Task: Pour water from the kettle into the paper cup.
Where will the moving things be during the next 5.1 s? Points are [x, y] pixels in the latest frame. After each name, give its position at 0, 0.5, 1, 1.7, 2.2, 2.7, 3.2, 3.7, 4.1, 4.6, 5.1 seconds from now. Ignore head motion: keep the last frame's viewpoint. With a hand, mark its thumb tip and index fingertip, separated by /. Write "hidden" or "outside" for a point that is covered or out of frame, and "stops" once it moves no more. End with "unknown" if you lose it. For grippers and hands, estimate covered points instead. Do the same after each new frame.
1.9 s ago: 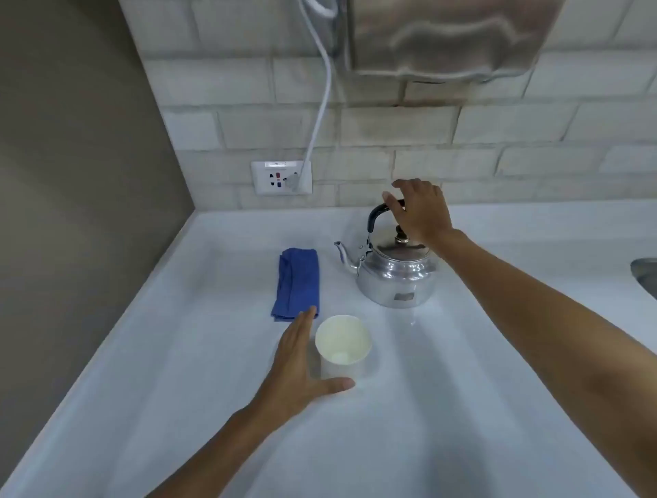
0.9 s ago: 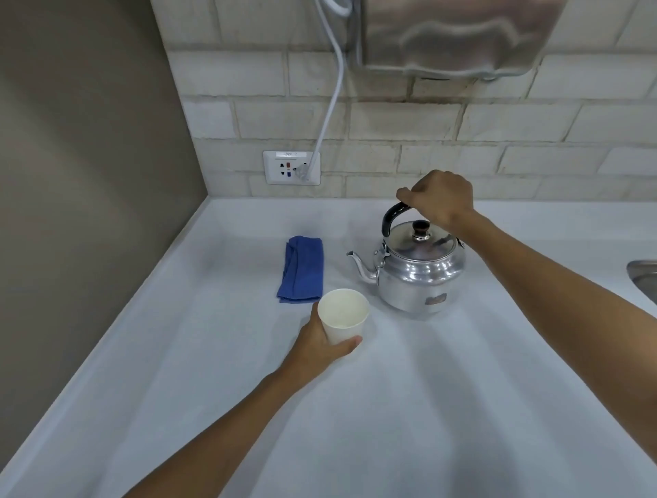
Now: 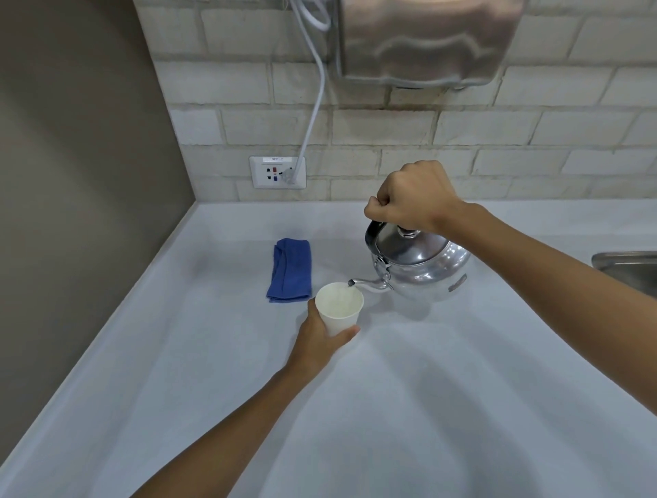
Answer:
silver kettle with black handle: [423, 261] [428, 252] [433, 250] [433, 246] [436, 243] [438, 243] [438, 243] [431, 253] [412, 263] [387, 254] [386, 254]
right hand: [376, 200]/[407, 204] [378, 195]/[405, 198] [381, 194]/[409, 196] [380, 194]/[405, 194] [382, 192]/[407, 193] [384, 191]/[409, 193] [386, 190]/[410, 192] [389, 192]/[415, 197] [399, 192]/[420, 202] [386, 192]/[402, 202] [378, 183]/[387, 193]

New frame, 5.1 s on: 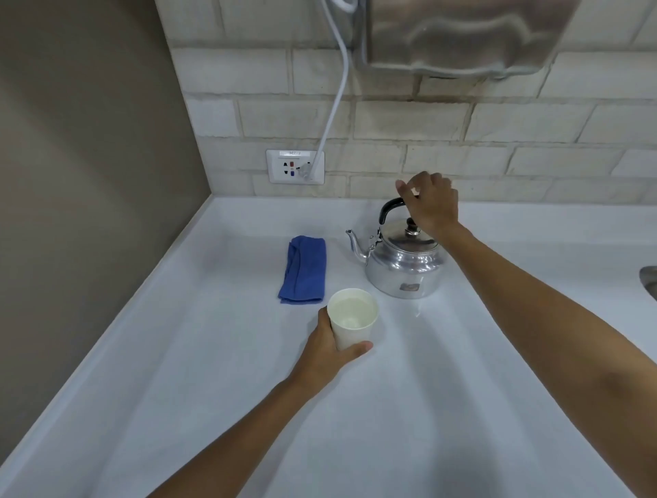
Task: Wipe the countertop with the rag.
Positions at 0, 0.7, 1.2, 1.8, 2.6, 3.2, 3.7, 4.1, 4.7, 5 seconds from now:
folded blue rag: [304, 270] [308, 272] [307, 315] [244, 345] [340, 441] [352, 446] [427, 369] [449, 342] [446, 391] [377, 444]
left hand: [373, 345]/[342, 305] [320, 257]/[309, 240] [318, 303]/[324, 281] [251, 329]/[246, 305] [362, 418]/[345, 375] [284, 355]/[274, 326] [284, 357]/[274, 326] [285, 356]/[276, 325] [285, 355]/[276, 325] [286, 359]/[278, 330]
right hand: [402, 182]/[411, 193] [386, 338]/[401, 321] [387, 337]/[399, 318] [386, 341]/[400, 319] [389, 339]/[403, 317] [339, 455]/[348, 405] [412, 362]/[412, 327] [440, 334]/[440, 300] [439, 397]/[433, 355] [368, 395]/[376, 356]

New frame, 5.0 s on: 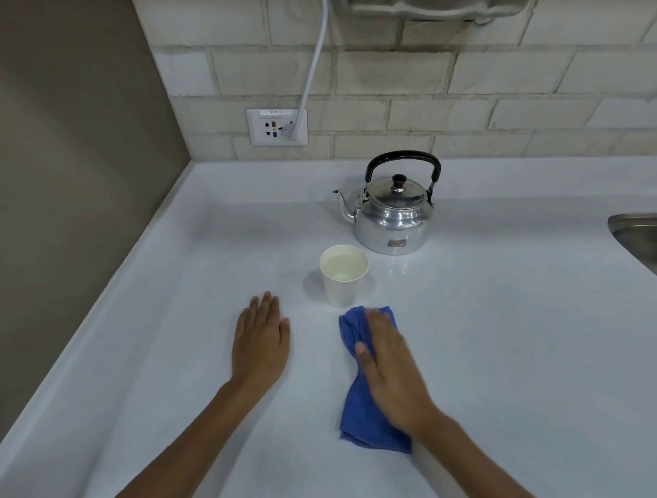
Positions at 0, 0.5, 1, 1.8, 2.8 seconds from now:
folded blue rag: [372, 380] [374, 375] [260, 307] [307, 270] [282, 233]
left hand: [282, 314]/[272, 289] [406, 392]/[391, 360] [280, 287]/[268, 265] [316, 263]/[320, 240] [293, 219]/[282, 197]
right hand: [362, 339]/[368, 304] [411, 293]/[416, 271] stops

